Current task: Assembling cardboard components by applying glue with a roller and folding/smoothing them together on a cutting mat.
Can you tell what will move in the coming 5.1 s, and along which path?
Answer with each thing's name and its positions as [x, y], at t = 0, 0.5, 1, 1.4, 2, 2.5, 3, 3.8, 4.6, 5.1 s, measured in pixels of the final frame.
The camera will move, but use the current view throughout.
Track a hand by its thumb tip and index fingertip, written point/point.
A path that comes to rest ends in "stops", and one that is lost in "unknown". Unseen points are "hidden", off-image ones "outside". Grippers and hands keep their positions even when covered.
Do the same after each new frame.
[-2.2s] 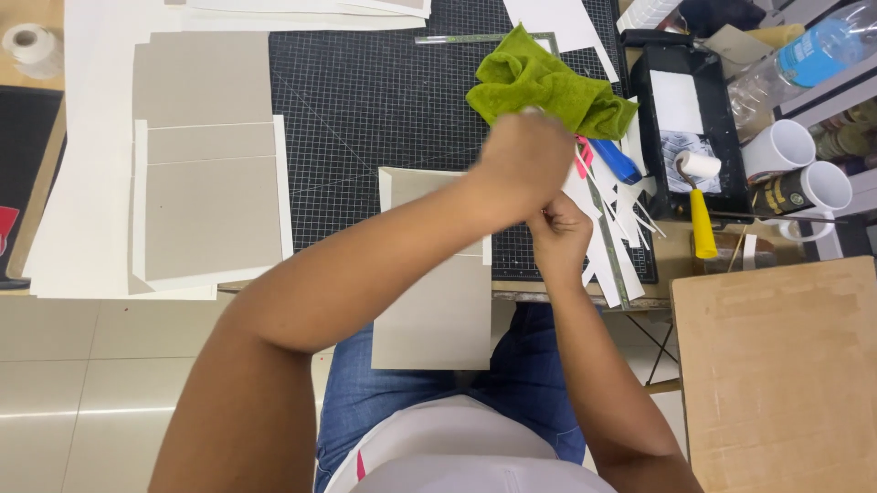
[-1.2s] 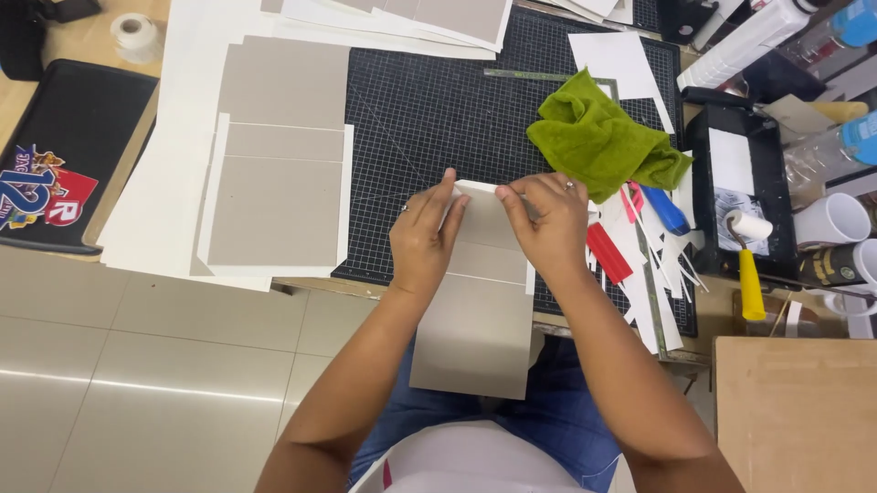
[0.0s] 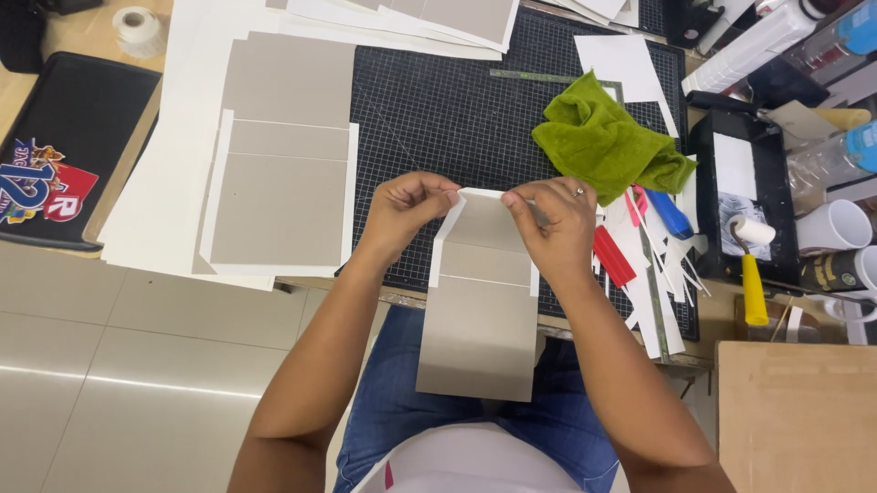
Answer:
grey cardboard cover with white paper edges: [482, 288] [482, 287] [486, 288] [496, 281] [499, 283] [500, 284] [499, 284] [497, 287] [505, 285] [498, 287]
glue roller with yellow handle: [750, 266] [750, 266] [750, 266] [750, 266] [759, 256] [768, 246] [707, 250] [631, 239] [644, 245] [632, 257]
left hand: [456, 198]/[459, 187] [462, 193]/[462, 188] [491, 188]/[481, 193] [532, 184]/[505, 170] [540, 190]/[507, 173] [543, 186]/[514, 176] [543, 180]/[520, 192] [537, 216]/[535, 209] [549, 222]/[554, 212] [544, 226]/[542, 226]
right hand: [507, 194]/[510, 200] [506, 197]/[509, 203] [511, 227]/[513, 189] [556, 231]/[604, 177] [752, 263]/[764, 254] [769, 253]/[773, 242] [738, 280]/[740, 245] [670, 258]/[653, 226] [681, 277]/[678, 240] [666, 281]/[656, 246]

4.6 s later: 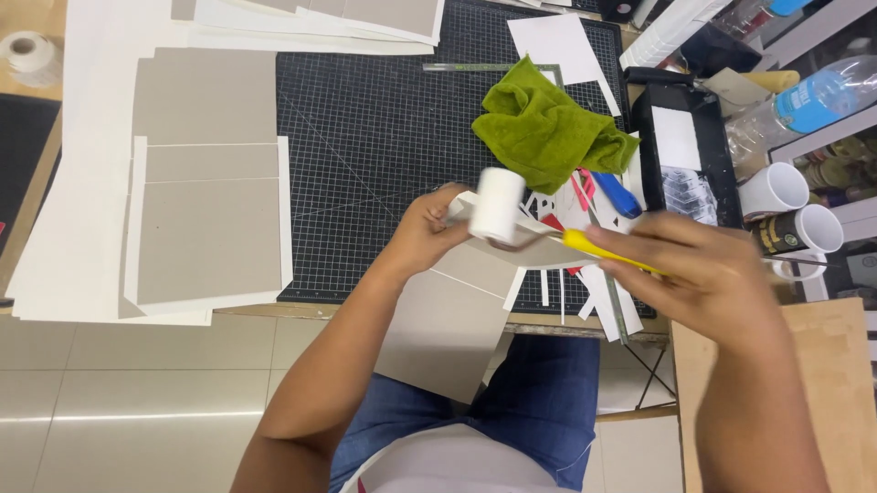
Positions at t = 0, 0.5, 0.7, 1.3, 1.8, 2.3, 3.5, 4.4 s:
grey cardboard cover with white paper edges: [456, 288] [452, 291] [452, 287] [456, 285] [466, 283] [470, 281] [488, 216] [445, 187]
glue roller with yellow handle: [573, 240] [565, 254] [654, 281] [645, 283] [640, 280] [686, 286] [715, 244] [715, 244]
left hand: [482, 223]/[485, 213] [478, 228]/[474, 229] [487, 232]/[487, 226] [489, 240]/[495, 230] [486, 240]/[495, 233] [480, 239]/[489, 232] [579, 274]/[547, 158] [432, 201]/[365, 162]
right hand: [608, 271]/[597, 236] [594, 276]/[577, 244] [696, 312]/[671, 273] [677, 309]/[662, 277] [668, 307]/[656, 284] [711, 314]/[706, 282] [569, 253]/[568, 241] [499, 190]/[537, 161]

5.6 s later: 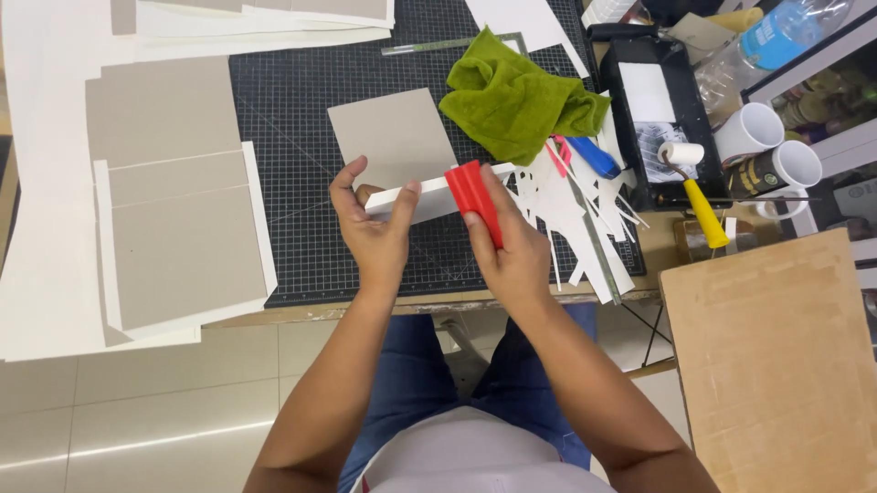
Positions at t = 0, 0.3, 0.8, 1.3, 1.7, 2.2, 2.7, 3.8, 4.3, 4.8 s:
red plastic scraper: [474, 203] [509, 190] [394, 202] [504, 200] [575, 194] [552, 231] stops
left hand: [413, 185]/[364, 164] [411, 190]/[368, 167] [413, 219]/[352, 156] [414, 196]/[352, 148] [395, 187]/[343, 143] [368, 173]/[314, 136] [502, 187]/[497, 193] [471, 188]/[464, 187] [470, 193]/[458, 198] [451, 191]/[439, 195]
right hand: [472, 220]/[488, 177] [500, 198]/[521, 153] [395, 220]/[405, 169] [495, 213]/[522, 174] [566, 202]/[580, 174] [492, 201]/[489, 193] [498, 198]/[489, 191] [500, 191]/[494, 187] [478, 194]/[463, 174] [454, 201]/[443, 180]

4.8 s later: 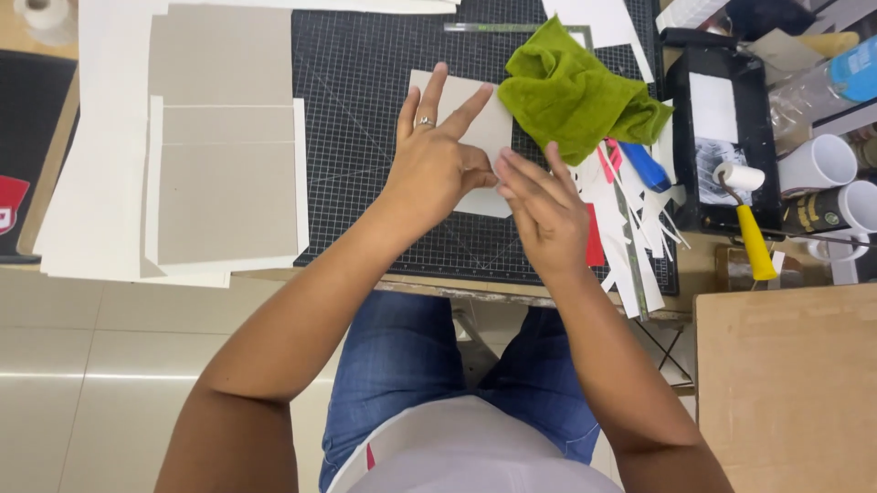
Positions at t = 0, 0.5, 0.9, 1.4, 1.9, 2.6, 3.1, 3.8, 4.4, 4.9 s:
grey cardboard cover with white paper edges: [459, 148] [450, 149] [446, 150] [446, 145] [459, 145] [462, 147] [405, 193] [342, 242] [340, 241] [339, 236]
red plastic scraper: [593, 236] [593, 236] [593, 236] [593, 236] [590, 235] [586, 234] [592, 226] [494, 149] [453, 125] [426, 130]
left hand: [500, 179]/[486, 181] [468, 166]/[462, 171] [447, 153]/[447, 149] [415, 147]/[416, 141] [414, 142]/[414, 141] [456, 192]/[441, 174] unknown
right hand: [504, 189]/[499, 165] [491, 184]/[489, 151] [498, 173]/[478, 148] [488, 170]/[470, 145] [543, 169]/[543, 135] [589, 230]/[610, 218] [584, 229]/[598, 215] [501, 166]/[503, 152] [465, 148]/[459, 133] [440, 144]/[436, 137]

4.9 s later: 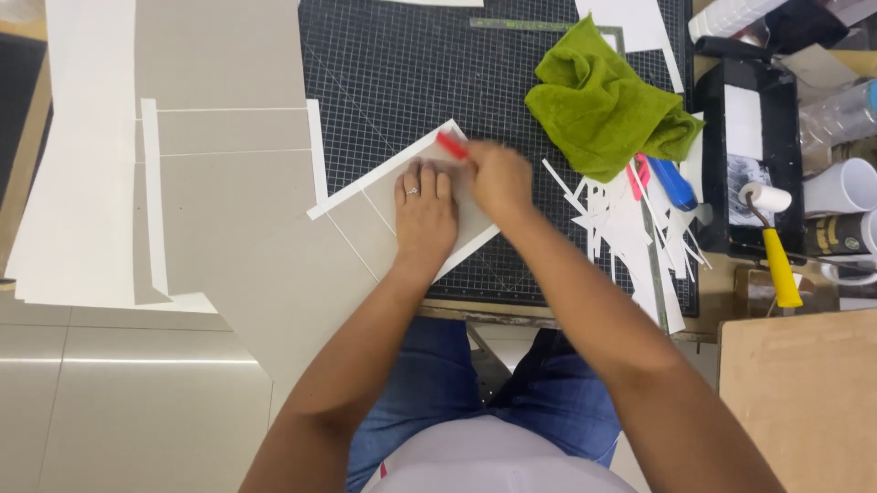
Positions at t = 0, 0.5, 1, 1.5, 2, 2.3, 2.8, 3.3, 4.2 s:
red plastic scraper: [454, 147] [456, 122] [485, 125] [482, 189] [485, 194] [491, 208] [521, 214] [466, 132] [483, 173]
right hand: [466, 160]/[461, 151] [478, 142]/[468, 127] [490, 147]/[484, 131] [499, 204]/[492, 187] [502, 217]/[496, 199] [507, 226]/[502, 207] [530, 216]/[523, 201] [477, 137]/[470, 127] [495, 169]/[485, 165]

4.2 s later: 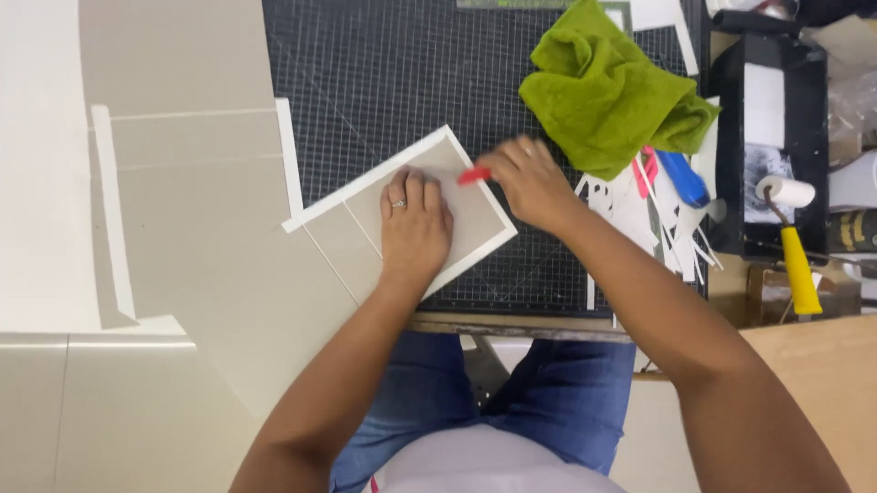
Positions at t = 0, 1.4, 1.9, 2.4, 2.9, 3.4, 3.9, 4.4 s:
red plastic scraper: [474, 175] [561, 171] [508, 264] [507, 189] [430, 152] [629, 8] [444, 127] [495, 216]
green cloth: [610, 93] [610, 93] [592, 134] [591, 122] [556, 111] [597, 77] [606, 83] [606, 83]
left hand: [443, 203]/[433, 189] [442, 201]/[434, 187] [445, 202]/[434, 188] [445, 205]/[434, 185] [437, 200]/[416, 157] [441, 204]/[432, 175] [442, 203]/[432, 189] [439, 204]/[433, 188]
right hand: [488, 170]/[477, 165] [567, 142]/[577, 119] [507, 224]/[515, 221] [515, 149]/[518, 152] [419, 97]/[432, 109] [624, 24]/outside [460, 135]/[452, 121] [508, 215]/[498, 204]

